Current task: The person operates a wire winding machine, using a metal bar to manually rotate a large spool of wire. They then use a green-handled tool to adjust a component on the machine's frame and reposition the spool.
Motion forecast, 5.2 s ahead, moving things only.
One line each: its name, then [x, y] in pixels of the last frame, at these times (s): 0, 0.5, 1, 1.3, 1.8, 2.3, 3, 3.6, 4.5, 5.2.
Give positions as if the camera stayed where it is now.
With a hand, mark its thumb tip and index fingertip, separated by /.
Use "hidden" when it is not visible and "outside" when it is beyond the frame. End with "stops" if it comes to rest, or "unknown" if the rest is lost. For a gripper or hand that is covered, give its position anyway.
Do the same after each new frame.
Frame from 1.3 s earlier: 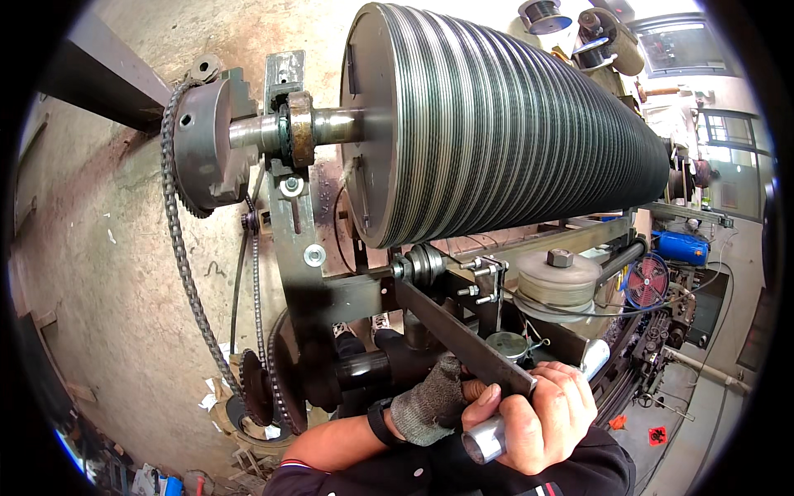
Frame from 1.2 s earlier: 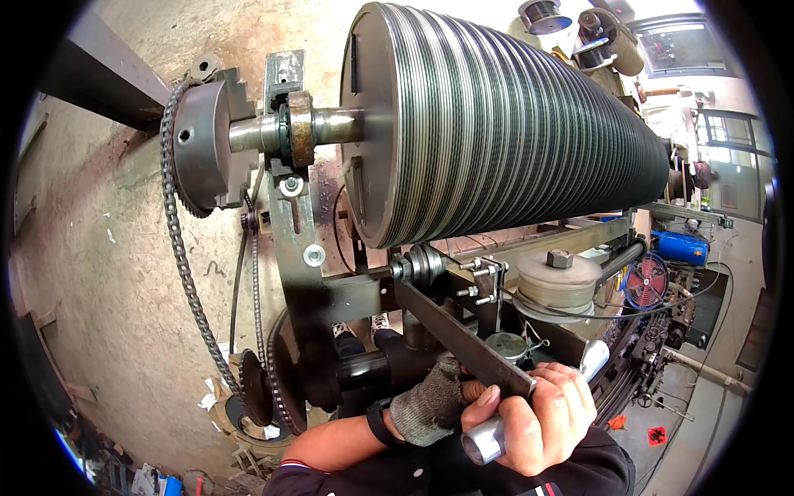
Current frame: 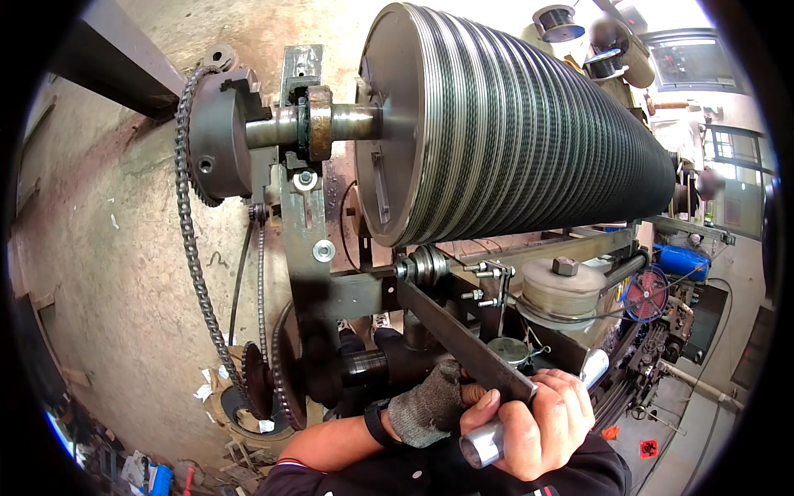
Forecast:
metal lever arm with silver pipe handle: [478, 356] [476, 357] [478, 357] [477, 357] [477, 357] [475, 357] [476, 363] [470, 365] [467, 368] [463, 367]
left hand: [498, 397]/[511, 388] [494, 399]/[512, 393] [498, 402]/[514, 387] [500, 400]/[515, 385] [500, 400]/[516, 387] [493, 405]/[507, 389] [491, 408]/[509, 392] [479, 409]/[496, 392] [479, 417]/[503, 396] [481, 411]/[497, 394]
right hand: [499, 387]/[515, 402] [496, 390]/[513, 402] [497, 391]/[513, 403] [499, 390]/[515, 406] [498, 391]/[516, 402] [502, 399]/[520, 408] [491, 398]/[514, 409] [486, 401]/[508, 410] [481, 402]/[504, 414] [477, 404]/[499, 418]

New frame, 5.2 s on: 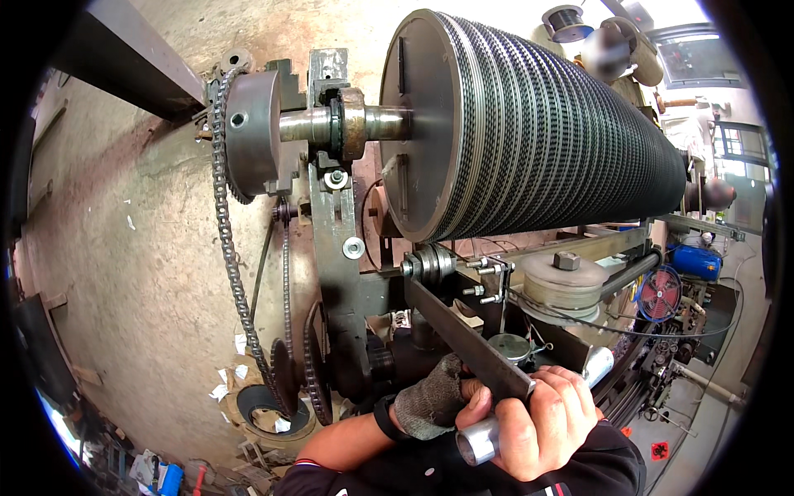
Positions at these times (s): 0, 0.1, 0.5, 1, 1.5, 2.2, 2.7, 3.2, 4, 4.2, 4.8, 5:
left hand: [494, 398]/[510, 381] [494, 397]/[511, 381] [490, 394]/[512, 382] [487, 398]/[509, 380] [488, 399]/[506, 378] [483, 397]/[499, 375] [477, 398]/[498, 374] [480, 397]/[502, 383] [489, 412]/[515, 394] stops

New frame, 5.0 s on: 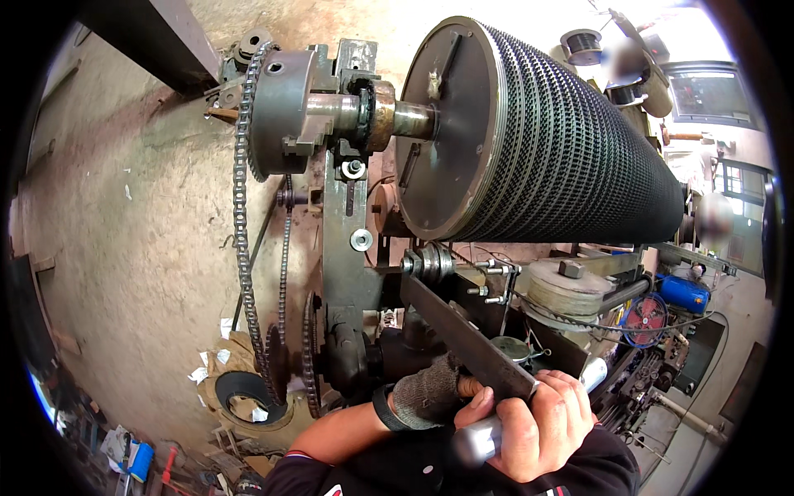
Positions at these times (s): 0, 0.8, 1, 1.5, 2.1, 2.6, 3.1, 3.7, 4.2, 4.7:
metal lever arm with silver pipe handle: [480, 353] [478, 354] [474, 347] [470, 320] [475, 268] [419, 303] stops
green-handled snips: hidden hidden hidden hidden hidden [393, 388] [330, 333] [352, 374] [391, 413] [436, 429]
left hand: [490, 404]/[512, 389] [480, 399]/[501, 374] [468, 380]/[491, 372] [456, 320]/[457, 311] [404, 284]/[399, 273] [400, 411]/[402, 402] [356, 343]/[330, 337] [336, 384]/[334, 379] [399, 434]/[400, 418] [440, 444]/[431, 428]
right hand: [495, 388]/[512, 397] [488, 386]/[509, 396] [494, 383]/[515, 390] [488, 374]/[505, 386] [442, 345]/[454, 344] [467, 377]/[469, 361] [487, 440]/[485, 437] [466, 432]/[466, 424] [426, 423]/[426, 412] [431, 464]/[415, 436]

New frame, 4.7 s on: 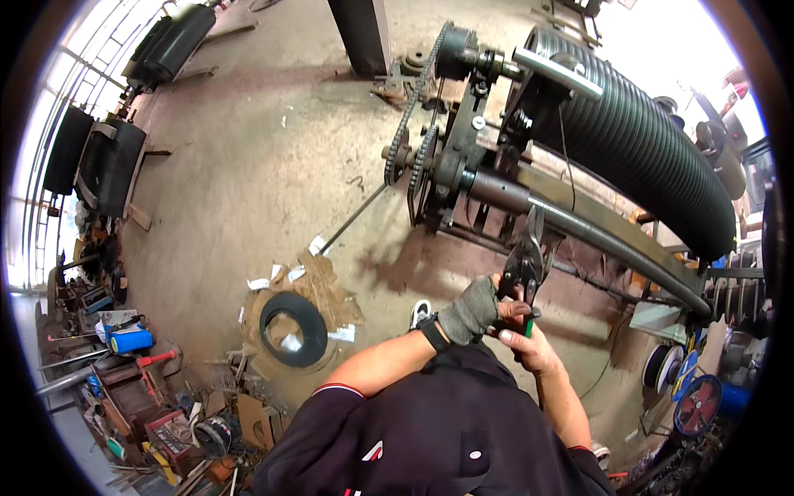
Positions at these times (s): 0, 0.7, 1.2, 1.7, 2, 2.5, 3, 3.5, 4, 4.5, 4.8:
green-handled snips: [526, 273] [514, 218] [508, 186] [493, 157] [496, 153] [495, 148] [500, 147] [503, 145] [506, 142] stops
left hand: [523, 307]/[516, 293] [524, 235]/[515, 228] [504, 23]/[501, 30] [500, 58]/[495, 63] [530, 80]/[519, 85] [522, 78]/[516, 90] [524, 73]/[521, 82] [546, 91]/[536, 91] [533, 79]/[524, 83] [527, 82]/[520, 85] [522, 82]/[515, 86]
right hand: [504, 334]/[493, 303] [495, 272]/[495, 255] [498, 215]/[489, 199] [492, 169]/[482, 174] [502, 158]/[483, 162] [502, 150]/[478, 149] [507, 148]/[484, 145] [501, 151]/[499, 153] [504, 149]/[503, 153] [510, 143]/[499, 148] [511, 149]/[507, 155]

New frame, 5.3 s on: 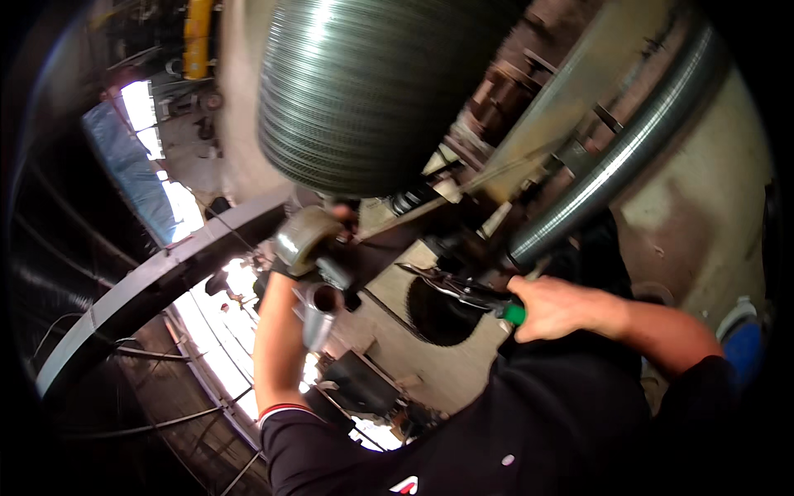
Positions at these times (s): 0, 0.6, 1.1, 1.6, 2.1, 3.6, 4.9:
metal lever arm with silver pipe handle: [362, 260] [362, 260] [373, 294] [416, 265] [406, 262] [402, 266] [403, 255]
green-handled snips: [471, 295] [531, 275] hidden hidden hidden hidden hidden
left hand: [337, 234]/[342, 225] [341, 232]/[342, 207] [409, 199]/[408, 178] [361, 261]/[378, 259] [458, 272]/[465, 245] [418, 292]/[425, 263] [381, 311]/[330, 290]
right hand: [525, 332]/[522, 298] [550, 284]/[533, 268] [385, 347]/[332, 318] [392, 289]/[332, 256] [365, 306]/[337, 253] [371, 320]/[342, 245] [382, 289]/[319, 266]

